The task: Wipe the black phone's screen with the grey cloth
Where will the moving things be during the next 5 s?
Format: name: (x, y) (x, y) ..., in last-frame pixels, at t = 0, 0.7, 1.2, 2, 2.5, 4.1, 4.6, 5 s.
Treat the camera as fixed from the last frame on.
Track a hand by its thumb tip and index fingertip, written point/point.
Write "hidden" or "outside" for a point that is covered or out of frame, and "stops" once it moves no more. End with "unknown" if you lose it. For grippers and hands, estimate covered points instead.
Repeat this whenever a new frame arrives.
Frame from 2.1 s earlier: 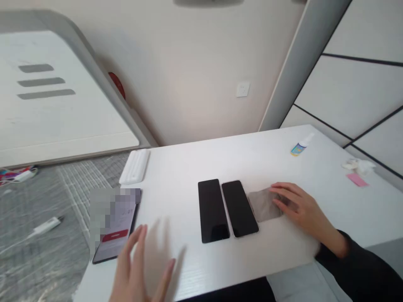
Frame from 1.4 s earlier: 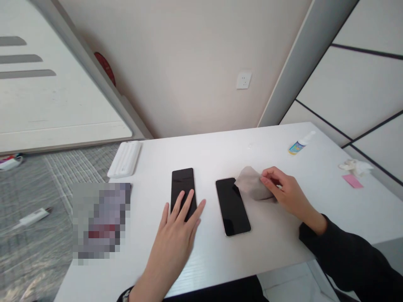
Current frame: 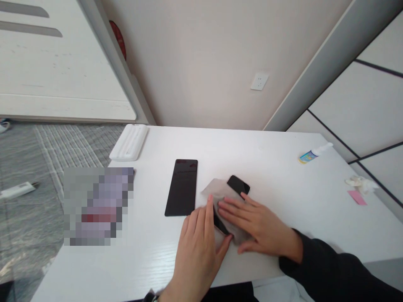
grey cloth: (227, 206) (235, 193) (224, 211) (233, 193) (238, 185) (242, 191) (241, 189) (240, 186)
left hand: (227, 231)/(212, 199) (225, 230)/(211, 198) (225, 230)/(209, 199) (227, 233)/(210, 198) (230, 241)/(208, 199) (227, 230)/(209, 197) (229, 223)/(206, 200) (213, 214)/(208, 201)
right hand: (237, 253)/(221, 208) (232, 246)/(223, 200) (237, 264)/(223, 205) (233, 256)/(223, 200) (232, 243)/(226, 202) (240, 248)/(228, 201) unknown

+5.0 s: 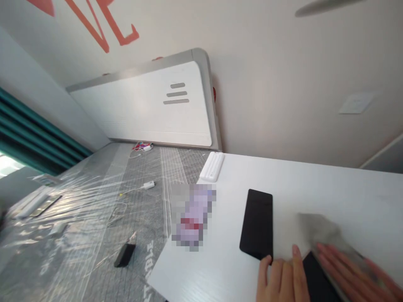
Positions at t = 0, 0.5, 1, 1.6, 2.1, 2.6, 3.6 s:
black phone with rounded corners: (331, 279) (332, 273) (340, 280) (341, 277) (336, 276) (339, 275) (338, 272)
grey cloth: (358, 251) (355, 245) (356, 258) (366, 251) (357, 252) (343, 269) (326, 282)
left hand: (303, 272)/(296, 250) outside/(300, 249) outside/(303, 248) outside/(300, 246) outside/(299, 246) outside/(303, 249) outside/(301, 248)

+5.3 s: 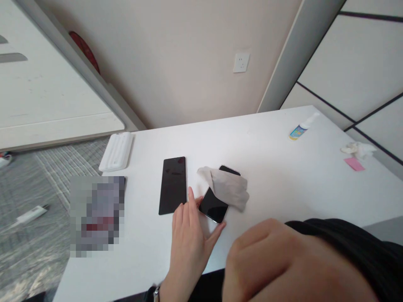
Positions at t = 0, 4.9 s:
grey cloth: (226, 186) (224, 177)

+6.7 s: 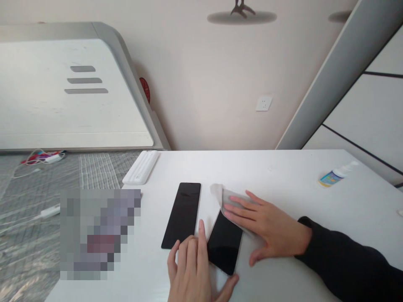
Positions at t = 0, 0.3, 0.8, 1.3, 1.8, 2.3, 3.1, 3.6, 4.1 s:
grey cloth: (232, 205) (235, 202) (225, 229) (222, 235) (235, 202) (218, 237) (230, 206) (229, 210) (223, 233)
right hand: (245, 284)/(219, 233) (244, 278)/(220, 227) (244, 271)/(221, 235) (245, 281)/(219, 235) (239, 277)/(219, 226) (241, 292)/(216, 236) (246, 286)/(220, 235) (244, 292)/(219, 232) outside/(219, 237)

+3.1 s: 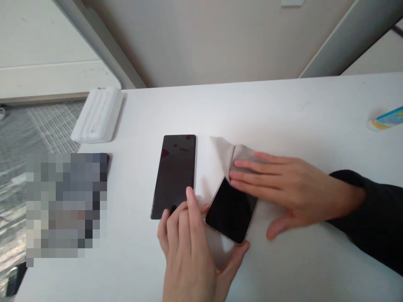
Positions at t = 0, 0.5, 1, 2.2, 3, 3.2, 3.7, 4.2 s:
grey cloth: (240, 164) (237, 169) (229, 199) (242, 169) (230, 195) (233, 200) (246, 166) (244, 159)
right hand: (265, 261)/(226, 202) (261, 264)/(225, 200) (269, 279)/(224, 206) (271, 263)/(231, 201) (266, 259)/(229, 202) (264, 267)/(227, 201) (259, 261)/(227, 194) (255, 255)/(226, 192)

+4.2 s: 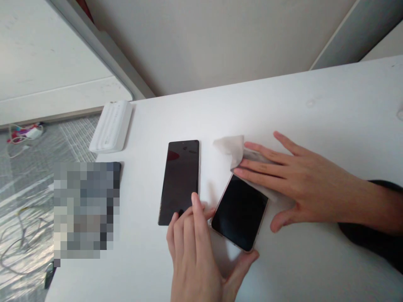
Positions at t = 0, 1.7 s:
grey cloth: (249, 164) (236, 192)
right hand: (264, 268)/(230, 199) (281, 274)/(237, 206)

